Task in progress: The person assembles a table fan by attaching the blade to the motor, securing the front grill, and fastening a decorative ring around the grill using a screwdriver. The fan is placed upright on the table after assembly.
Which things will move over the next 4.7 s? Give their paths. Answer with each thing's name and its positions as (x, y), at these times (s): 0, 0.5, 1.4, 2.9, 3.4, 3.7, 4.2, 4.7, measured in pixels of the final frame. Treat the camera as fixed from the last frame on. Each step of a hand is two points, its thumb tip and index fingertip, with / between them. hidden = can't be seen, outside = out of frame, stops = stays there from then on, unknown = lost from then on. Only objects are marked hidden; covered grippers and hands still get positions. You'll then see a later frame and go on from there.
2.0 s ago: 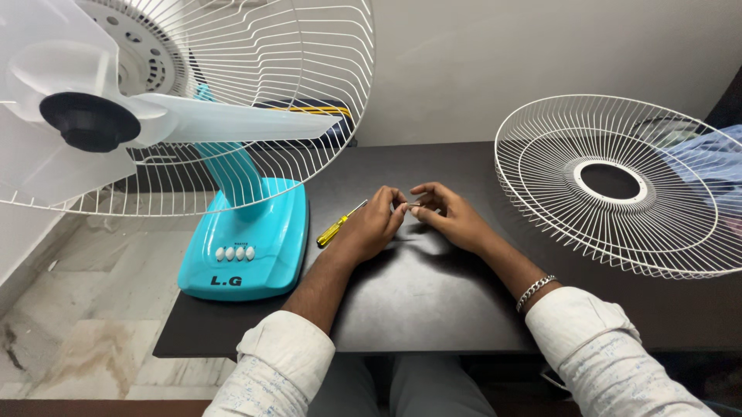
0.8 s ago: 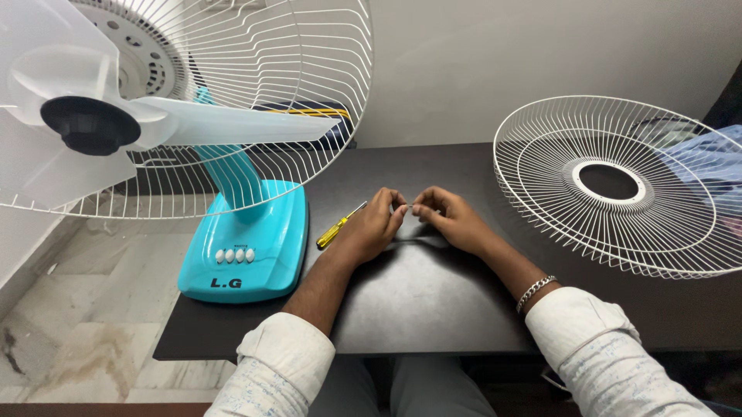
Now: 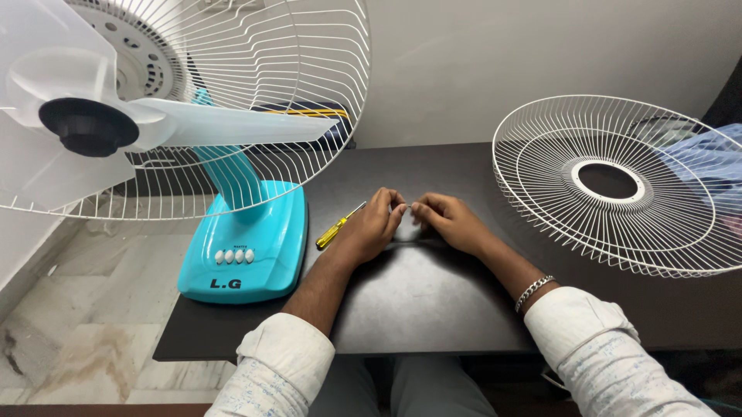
small dark screw: (408, 207) (408, 209) (408, 211) (407, 216) (409, 218) (412, 212) (405, 220) (384, 230)
tiny metal nut: hidden hidden hidden (400, 215) (384, 218) stops
left hand: (403, 208)/(396, 203) (401, 208)/(395, 205) (404, 203)/(397, 214) (396, 216)/(398, 211) (385, 206)/(391, 194) (389, 214)/(398, 199) stops

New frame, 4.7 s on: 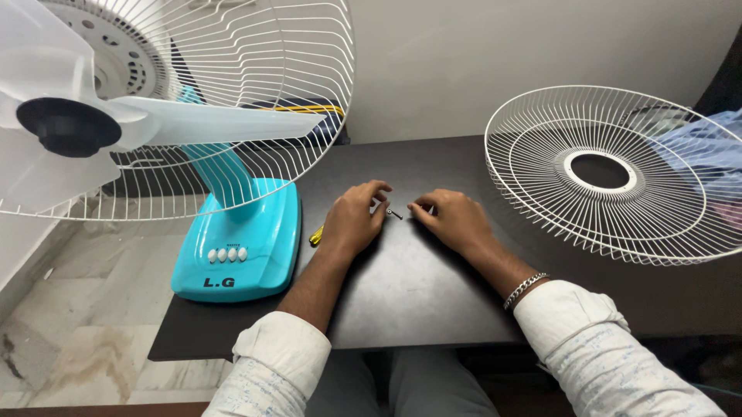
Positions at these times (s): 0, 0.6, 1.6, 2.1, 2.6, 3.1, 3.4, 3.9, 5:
turquoise plastic ring: hidden outside outside outside outside outside outside (523, 289) (402, 243)
left hand: (386, 204)/(387, 190) (387, 207)/(386, 193) (374, 211)/(382, 211) (361, 203)/(367, 199) (370, 187)/(363, 179) (523, 393)/(524, 281) outside (332, 222)/(317, 200) (308, 208)/(313, 188)
right hand: (413, 209)/(416, 207) (502, 302)/(517, 300) outside outside outside outside outside (711, 164)/(692, 150) (419, 218)/(424, 208)

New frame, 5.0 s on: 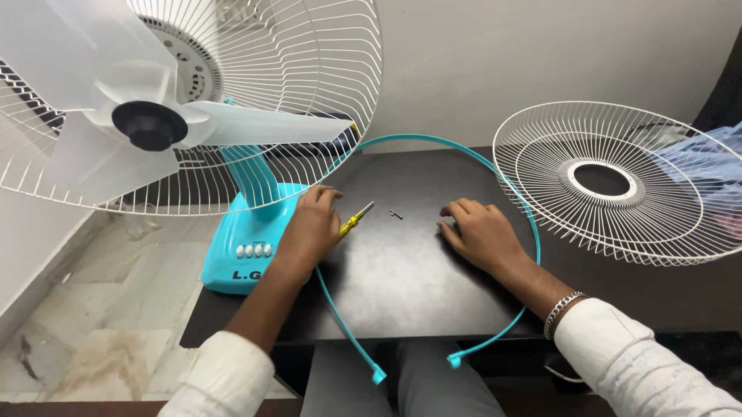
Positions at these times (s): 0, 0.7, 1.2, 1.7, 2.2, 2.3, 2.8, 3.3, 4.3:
turquoise plastic ring: (424, 249) (422, 228) (422, 224) (423, 222) (423, 214) (423, 207) (422, 197) stops
small dark screw: (398, 215) (398, 215) (399, 224) (407, 219) (417, 206) (411, 217) (404, 258) (406, 262) (405, 266)
left hand: (336, 214)/(341, 195) (353, 343)/(361, 330) (367, 321)/(365, 307) (396, 326)/(396, 305) (396, 294)/(388, 280) (399, 280)/(393, 266) (397, 270)/(382, 259) (397, 266)/(387, 254) (384, 273)/(394, 256)
right hand: (442, 225)/(447, 215) (401, 228)/(397, 221) (408, 226)/(407, 222) (415, 220)/(409, 210) (426, 209)/(422, 204) (425, 223)/(419, 216) (417, 261)/(408, 255) (417, 271)/(411, 268) (420, 277)/(412, 274)

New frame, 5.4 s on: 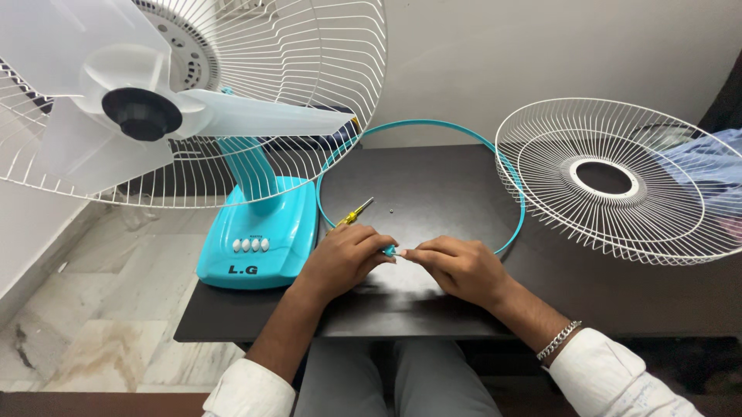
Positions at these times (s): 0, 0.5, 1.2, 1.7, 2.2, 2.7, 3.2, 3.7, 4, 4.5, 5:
turquoise plastic ring: (421, 190) (410, 190) (410, 187) (410, 190) (409, 189) (410, 189) (410, 184) (411, 174) (406, 173) (395, 175) (393, 181)
tiny metal nut: (391, 211) (391, 211) (391, 211) (391, 211) (391, 207) (394, 204) (389, 220) (369, 245) (378, 249) (375, 256) (375, 258)
left hand: (393, 260)/(390, 243) (396, 269)/(402, 245) (395, 278)/(384, 248) (385, 210)/(384, 203) (388, 209)/(386, 201) (393, 202)/(386, 201) (384, 225)/(376, 224) (367, 254)/(367, 245) (374, 256)/(376, 248) (371, 259)/(367, 246) (372, 262)/(366, 254)
right hand: (420, 261)/(407, 253) (416, 264)/(406, 257) (424, 276)/(396, 269) (421, 279)/(390, 275) (415, 277)/(387, 274) (418, 277)/(389, 272) (419, 267)/(392, 260) (403, 256)/(382, 247) (402, 261)/(383, 252) stops

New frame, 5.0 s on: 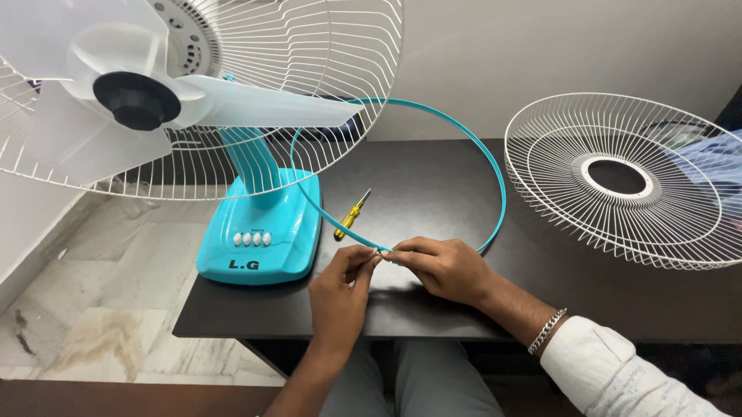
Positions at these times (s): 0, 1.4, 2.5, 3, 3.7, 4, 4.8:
turquoise plastic ring: (398, 176) (389, 175) (383, 177) (380, 174) (381, 173) (381, 172) (384, 179)

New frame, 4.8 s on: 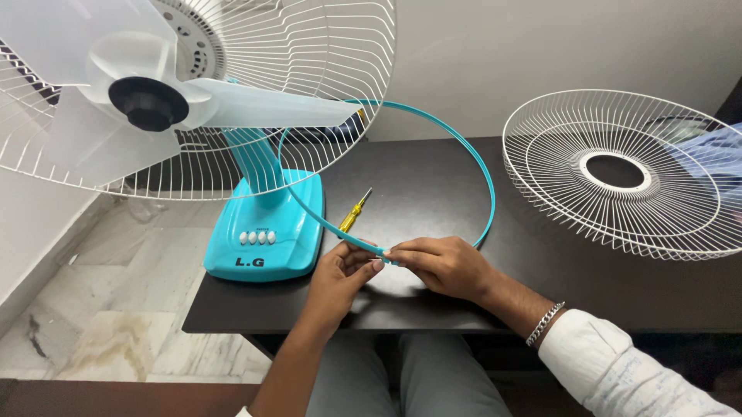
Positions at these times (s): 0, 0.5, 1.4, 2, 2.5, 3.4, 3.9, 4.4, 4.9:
yellow screwdriver: (355, 212) (358, 207) (379, 253) (445, 210) (435, 210) (444, 237) stops
turquoise plastic ring: (386, 177) (392, 171) (422, 179) (424, 176) (424, 166) stops
left hand: (382, 264)/(379, 247) (360, 235)/(356, 214) (367, 280)/(354, 250) (391, 258)/(401, 225) (399, 229)/(401, 217) stops
right hand: (403, 263)/(389, 255) (407, 249)/(393, 239) (403, 260)/(398, 233) (435, 216)/(436, 209) (438, 224)/(442, 199) (444, 245)/(453, 235) stops

